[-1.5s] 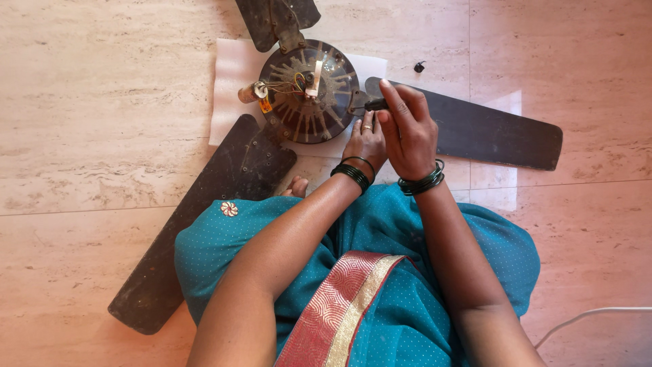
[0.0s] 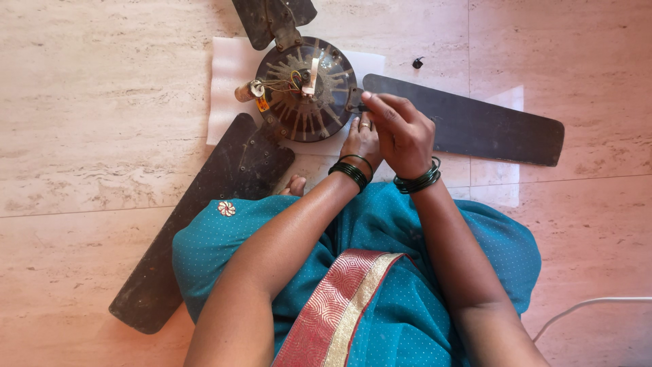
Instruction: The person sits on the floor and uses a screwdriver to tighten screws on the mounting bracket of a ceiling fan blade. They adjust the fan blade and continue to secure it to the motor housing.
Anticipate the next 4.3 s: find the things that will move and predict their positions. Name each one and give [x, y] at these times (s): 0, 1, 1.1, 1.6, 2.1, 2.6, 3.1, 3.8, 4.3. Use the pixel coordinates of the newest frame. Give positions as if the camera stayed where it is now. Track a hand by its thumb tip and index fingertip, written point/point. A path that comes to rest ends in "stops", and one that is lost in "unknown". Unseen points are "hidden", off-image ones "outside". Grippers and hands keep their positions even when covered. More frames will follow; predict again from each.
black-handled screwdriver: [365, 107] [369, 106] [368, 110] [370, 121] [373, 118] [376, 115] [373, 120] [370, 112] [366, 115]
right hand: [368, 112]/[367, 90] [375, 113]/[375, 89] [371, 117]/[370, 96] [371, 124]/[372, 105] [374, 124]/[378, 102] [382, 124]/[383, 99] [371, 125]/[374, 102] [374, 120]/[373, 99] [378, 119]/[367, 103]

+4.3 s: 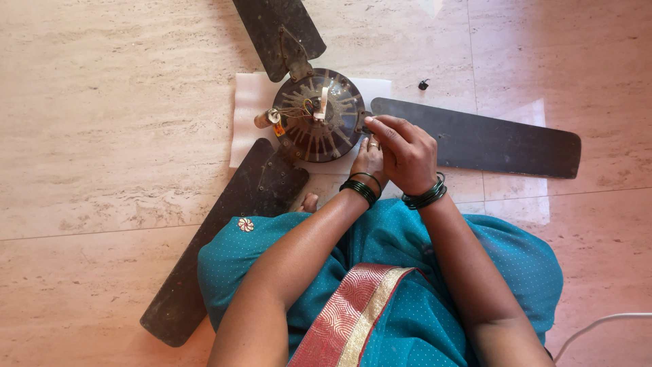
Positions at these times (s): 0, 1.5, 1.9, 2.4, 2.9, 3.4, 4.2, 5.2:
black-handled screwdriver: [368, 128] [374, 130] [374, 128] [383, 128] [390, 148] [562, 151] [475, 156] [471, 151]
left hand: [391, 161]/[390, 137] [389, 157]/[393, 137] [391, 157]/[399, 136] [391, 155]/[395, 130] [381, 146]/[387, 128] [373, 165]/[386, 145] [371, 177]/[369, 170] [386, 193]/[388, 185]
right hand: [380, 132]/[368, 118] [365, 136]/[383, 129] [365, 133]/[383, 131] [373, 125]/[394, 127] [386, 149]/[402, 141] [570, 146]/[566, 136] [467, 176]/[479, 145] [473, 163]/[466, 148]

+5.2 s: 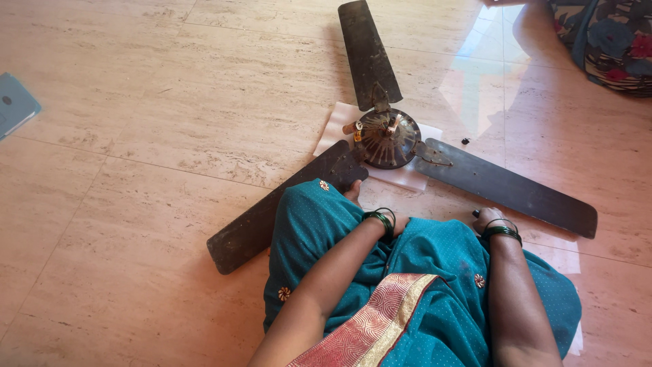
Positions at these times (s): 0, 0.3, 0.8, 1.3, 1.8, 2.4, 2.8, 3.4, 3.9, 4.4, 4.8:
black-handled screwdriver: [477, 213] [473, 215] [472, 216] [465, 215] [455, 202] [450, 185] [443, 193] [446, 194] [451, 187] [448, 194] [448, 196]
dark fan blade with mounting bracket: [501, 187] [501, 187] [501, 187] [501, 187] [501, 187] [501, 187] [501, 187] [497, 167] [494, 166] [493, 171] [494, 174]
left hand: [402, 232]/[404, 230] [400, 231]/[400, 229] [406, 237]/[408, 235] [418, 230]/[417, 226] [401, 204]/[397, 201] [414, 192]/[414, 175] [416, 194]/[412, 170] [412, 195]/[411, 171] [411, 196]/[412, 168] [411, 198]/[415, 172] [411, 197]/[415, 172]
right hand: [478, 222]/[473, 212] [474, 225]/[475, 217] [467, 226]/[473, 219] [466, 221]/[467, 216] [449, 208]/[456, 205] [445, 183]/[445, 177] [440, 192]/[439, 187] [446, 194]/[443, 188] [448, 188]/[450, 173] [452, 196]/[453, 178] [452, 199]/[453, 181]

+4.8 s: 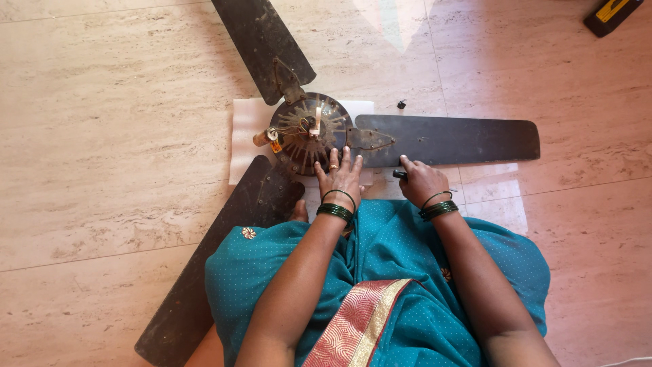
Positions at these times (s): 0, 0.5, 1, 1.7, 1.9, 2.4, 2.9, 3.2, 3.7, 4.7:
black-handled screwdriver: [400, 174] [400, 177] [400, 179] [385, 152] [370, 133] [359, 131] [351, 129] [350, 131] [351, 124] [367, 110]
right hand: [405, 178]/[402, 155] [406, 180]/[404, 157] [406, 183]/[403, 161] [378, 152]/[377, 146] [361, 136]/[363, 129] [354, 130]/[356, 128] [357, 132]/[351, 130] [360, 133]/[354, 130] [357, 132]/[353, 127] [367, 113]/[369, 95]

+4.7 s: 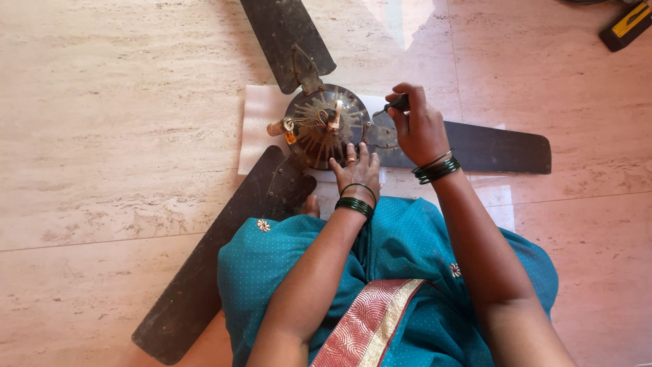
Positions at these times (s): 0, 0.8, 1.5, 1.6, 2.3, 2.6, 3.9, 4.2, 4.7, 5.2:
black-handled screwdriver: [394, 105] [383, 110] [379, 113] [379, 112] [378, 113] [380, 109] [386, 106] [381, 107] stops
right hand: [393, 108]/[399, 89] [381, 114]/[383, 98] [381, 117]/[378, 104] [381, 118]/[376, 106] [381, 117]/[377, 107] [379, 115]/[379, 103] [376, 101]/[390, 89] [385, 96]/[389, 73] [380, 105]/[383, 85] [382, 101]/[383, 83]

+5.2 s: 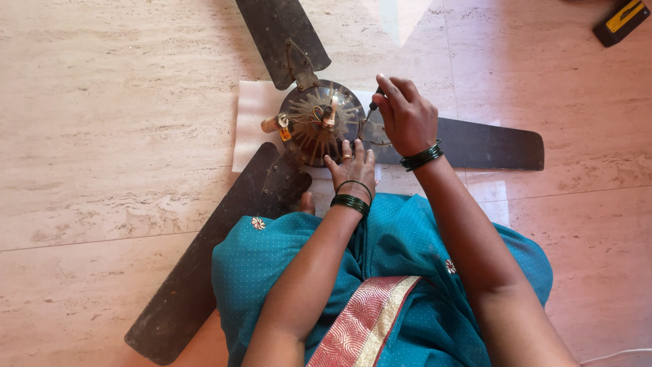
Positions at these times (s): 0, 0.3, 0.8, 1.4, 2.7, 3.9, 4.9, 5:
right hand: [377, 97]/[378, 78] [373, 101]/[367, 84] [367, 102]/[384, 95] [377, 102]/[372, 82] [368, 105]/[373, 90] [370, 99]/[381, 88] stops

